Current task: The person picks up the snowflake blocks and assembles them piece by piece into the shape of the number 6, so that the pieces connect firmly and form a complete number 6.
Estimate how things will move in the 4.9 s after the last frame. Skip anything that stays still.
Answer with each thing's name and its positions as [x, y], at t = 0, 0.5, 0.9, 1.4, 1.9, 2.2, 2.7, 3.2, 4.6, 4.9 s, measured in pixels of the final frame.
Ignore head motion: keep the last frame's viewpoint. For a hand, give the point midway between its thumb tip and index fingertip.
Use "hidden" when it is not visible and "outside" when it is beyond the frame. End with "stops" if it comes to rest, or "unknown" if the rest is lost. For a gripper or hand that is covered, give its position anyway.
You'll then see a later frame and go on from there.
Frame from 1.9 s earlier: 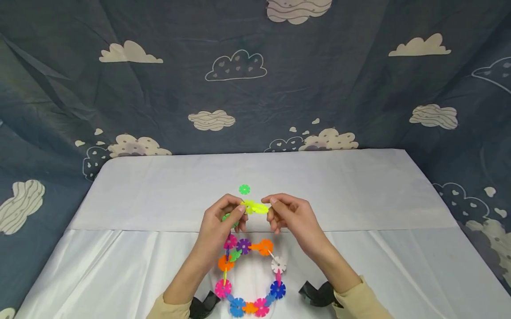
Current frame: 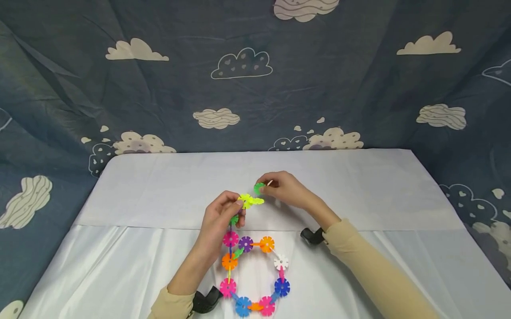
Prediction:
green snowflake block: [259, 189] [280, 203] [276, 208] [271, 209] [262, 199] [257, 197] [254, 195] [256, 196] [262, 202] [259, 202]
green snowflake block: hidden hidden hidden hidden hidden hidden hidden [246, 205] [276, 201] [274, 202]
left hand: [250, 201] [255, 205] [256, 208] [254, 212] [248, 204] [245, 202] [241, 202] [242, 203] [250, 204] [256, 203]
right hand: [265, 189] [282, 198] [282, 206] [277, 209] [280, 201] [273, 197] [249, 197] [253, 205] [283, 202] [280, 203]

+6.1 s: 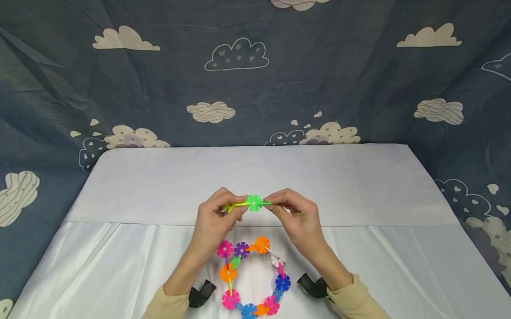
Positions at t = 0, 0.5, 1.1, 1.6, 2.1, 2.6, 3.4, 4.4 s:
multicolored snowflake block assembly: [247, 249] [246, 248] [257, 244] [255, 243] [253, 244] [254, 242] [257, 221] [257, 221]
green snowflake block: [254, 203] [256, 202] [269, 192] [268, 197] [265, 201] [262, 199] [265, 185] [268, 187]
green snowflake block: [267, 204] [269, 201] [282, 191] [280, 197] [276, 202] [273, 199] [274, 185] [277, 185]
left hand: [255, 204] [255, 202] [250, 203] [250, 205] [248, 209] [247, 209] [247, 193] [248, 195]
right hand: [275, 206] [273, 203] [285, 192] [285, 197] [289, 231] [284, 255] [285, 232] [287, 232]

